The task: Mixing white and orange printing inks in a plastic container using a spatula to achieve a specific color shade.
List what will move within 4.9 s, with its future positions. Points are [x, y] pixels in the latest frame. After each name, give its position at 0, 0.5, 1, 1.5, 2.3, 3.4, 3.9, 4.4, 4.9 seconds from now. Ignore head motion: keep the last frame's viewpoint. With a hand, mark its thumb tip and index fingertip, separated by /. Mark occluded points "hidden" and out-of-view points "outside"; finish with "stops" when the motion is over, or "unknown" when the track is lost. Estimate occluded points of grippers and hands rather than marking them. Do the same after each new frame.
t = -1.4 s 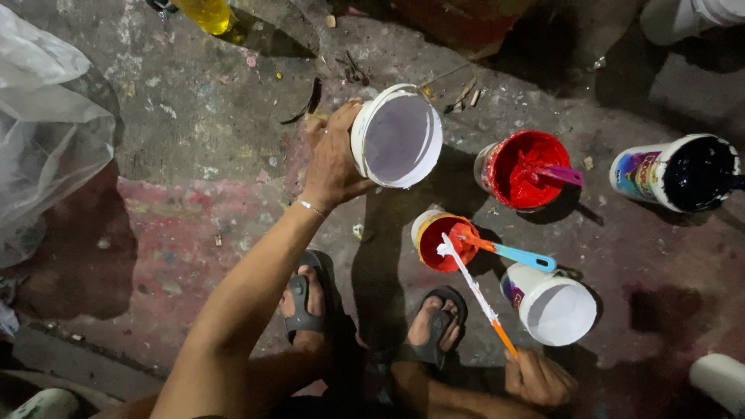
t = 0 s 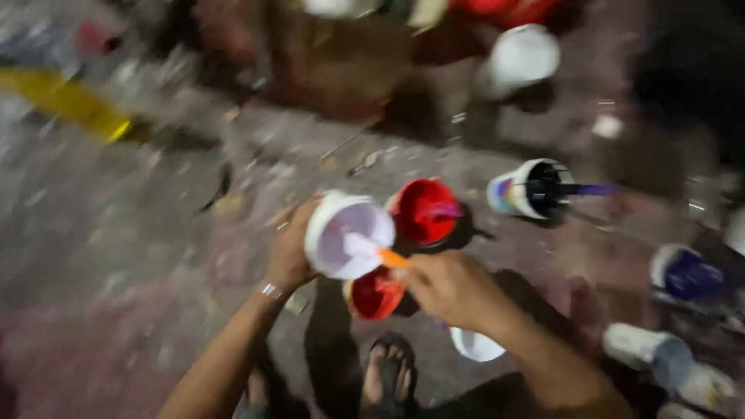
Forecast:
white ink bucket with handle: [349, 236] [303, 180] stops
orange-handled spatula: [377, 253] [344, 176] stops
blue-handled spatula: [389, 286] [389, 286] [395, 288] [379, 296] [380, 282] [371, 294] [383, 283] [372, 298] [375, 279]
left hand: [340, 256]/[323, 204] [317, 217]/[294, 188] [342, 311]/[334, 269] [376, 306]/[359, 266] stops
right hand: [400, 275]/[414, 282] [482, 269]/[463, 263] [441, 280]/[412, 290] [413, 277]/[406, 317] [387, 271]/[403, 305] [393, 282]/[410, 318] [393, 260]/[404, 297] [378, 278]/[398, 318] [407, 265]/[406, 299]

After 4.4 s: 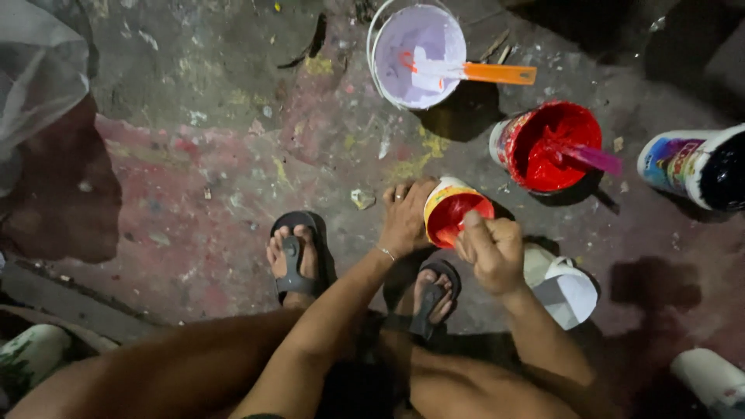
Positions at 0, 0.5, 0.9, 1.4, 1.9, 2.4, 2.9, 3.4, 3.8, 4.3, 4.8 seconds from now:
yellow-stained cup of orange ink: [456, 213] [458, 213] [460, 214] [461, 215] [461, 213] [460, 215] [461, 213] [461, 212] [458, 206] [368, 175] [389, 205]
blue-handled spatula: [459, 235] [469, 214] [462, 238] [489, 206] [469, 234] [476, 217] [492, 221] [476, 210] [487, 222] [454, 227] [384, 215]
left hand: [443, 234]/[438, 181] [440, 234]/[440, 183] [443, 230]/[441, 181] [444, 236]/[442, 183] [444, 231]/[441, 181] [445, 232]/[442, 183] [449, 229]/[442, 181] [442, 232]/[438, 182] [447, 239]/[446, 179] [320, 209]/[343, 138] [373, 161]/[391, 194]
right hand: [471, 213]/[475, 264] [514, 210]/[491, 246] [483, 212]/[486, 262] [504, 193]/[501, 240] [484, 213]/[480, 258] [511, 201]/[496, 251] [487, 204]/[485, 247] [489, 207]/[489, 254] [554, 221]/[530, 260] [497, 247]/[500, 279] [433, 273]/[445, 279]

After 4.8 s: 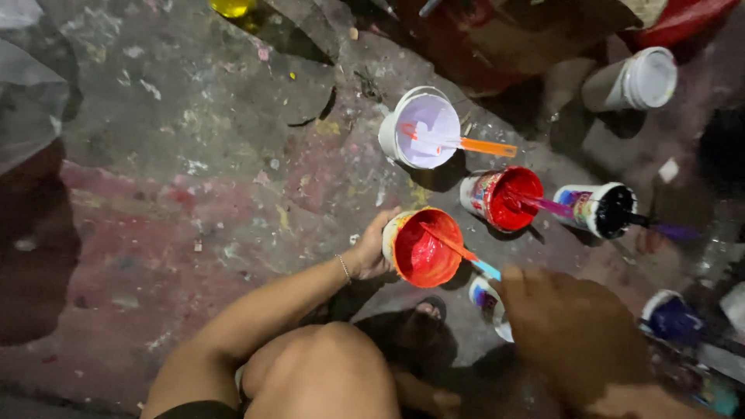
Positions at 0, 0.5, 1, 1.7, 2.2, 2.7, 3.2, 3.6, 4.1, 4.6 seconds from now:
yellow-stained cup of orange ink: [423, 247] [445, 293] [439, 285] [442, 246] [425, 243] [425, 253] [433, 268] [429, 265] [422, 265] [422, 265]
blue-handled spatula: [468, 255] [476, 289] [466, 280] [500, 229] [440, 281] [453, 284] [469, 250] [454, 241] [419, 289] [461, 275]
left hand: [398, 210]/[416, 237] [435, 247]/[441, 280] [429, 239]/[439, 272] [412, 203]/[435, 229] [413, 208]/[427, 260] [401, 209]/[425, 227] [415, 228]/[433, 262] [408, 225]/[427, 257] [403, 222]/[414, 248] [403, 223]/[419, 259]
right hand: [513, 296]/[523, 299] [515, 344]/[530, 346] [516, 329]/[524, 325] [527, 230]/[557, 246] [483, 311]/[496, 331] [499, 314]/[497, 307] [506, 272]/[513, 271] [502, 277]/[501, 256] [431, 315]/[442, 303] [527, 306]/[511, 299]

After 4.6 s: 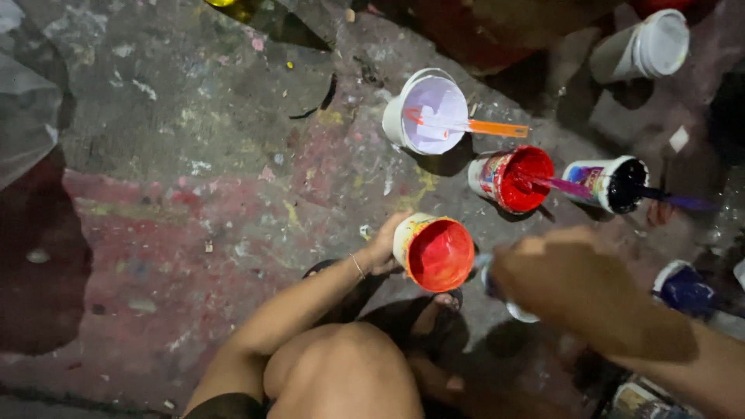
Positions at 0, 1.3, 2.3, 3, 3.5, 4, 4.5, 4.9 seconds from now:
yellow-stained cup of orange ink: [434, 251] [433, 255] [417, 251] [528, 191] [558, 167] [593, 130] [615, 128] [611, 129]
blue-handled spatula: [477, 260] [443, 297] [467, 289] [613, 261] [667, 258] [703, 245] [712, 246] [716, 244]
left hand: [412, 211]/[430, 245] [411, 209]/[426, 235] [397, 198]/[428, 209] [505, 148]/[541, 185] [532, 130]/[565, 165] [567, 94]/[596, 121] [586, 91]/[613, 125] [575, 92]/[604, 122]
right hand: [546, 285]/[530, 280] [466, 321]/[487, 310] [488, 296]/[510, 312] [668, 309]/[648, 326] [686, 320]/[662, 321] [716, 302]/[673, 306] [721, 312]/[672, 309] [728, 318]/[676, 312]

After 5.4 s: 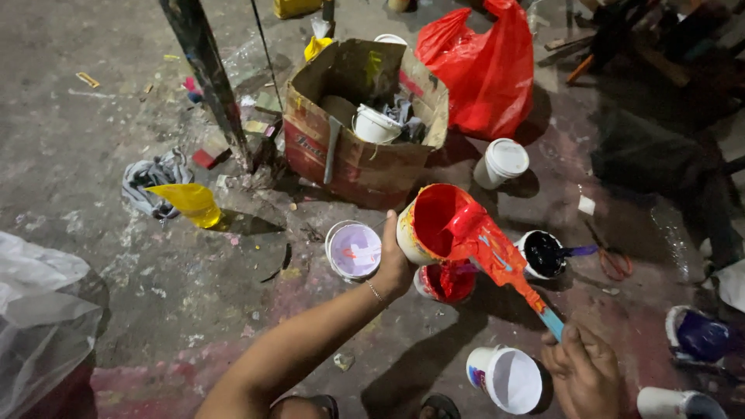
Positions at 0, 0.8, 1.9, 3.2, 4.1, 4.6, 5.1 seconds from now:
white ink bucket with handle: [354, 250] [354, 250] [355, 249] [295, 269] [298, 258] [310, 262] [321, 283]
orange-handled spatula: [368, 251] [368, 251] [377, 244] [364, 294] [344, 293] [386, 315] [416, 309]
yellow-stained cup of orange ink: [438, 223] [367, 353] [374, 325] stops
blue-handled spatula: [517, 278] [399, 340] [407, 309] stops
left hand: [391, 211]/[427, 211] [348, 385]/[362, 329] [348, 284]/[334, 234] [279, 276]/[268, 264] [312, 284]/[263, 256] [323, 295]/[275, 257] [305, 292]/[294, 268]
right hand: [572, 330]/[565, 359] [422, 352]/[432, 349] [406, 238]/[415, 223] [379, 300]/[399, 322] [376, 310]/[390, 319] [438, 356]/[435, 337] [446, 309]/[457, 322]

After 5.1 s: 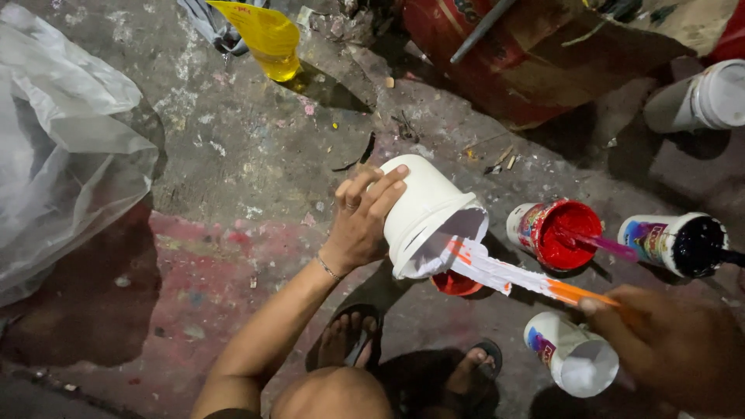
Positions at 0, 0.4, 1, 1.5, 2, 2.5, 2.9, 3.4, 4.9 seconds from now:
white ink bucket with handle: [431, 216] [432, 217] [435, 220] [409, 222] [390, 212] [392, 213] [394, 213] [395, 213] [486, 199]
orange-handled spatula: [538, 283] [538, 293] [518, 315] [513, 326] [501, 325] [505, 329] [503, 331] [507, 334] [534, 213]
left hand: [403, 219]/[399, 186] [401, 215]/[402, 188] [414, 223]/[399, 189] [411, 256]/[374, 192] [401, 254]/[359, 192] [399, 250]/[359, 193] [400, 249]/[361, 191] [400, 246]/[364, 191] [465, 227]/[465, 162]
right hand: [590, 304]/[593, 321] [586, 317]/[582, 324] [570, 348]/[569, 378] [556, 372]/[557, 368] [540, 368]/[540, 368] [543, 373]/[543, 373] [545, 378]/[543, 378] [548, 379]/[544, 379] [588, 221]/[595, 208]

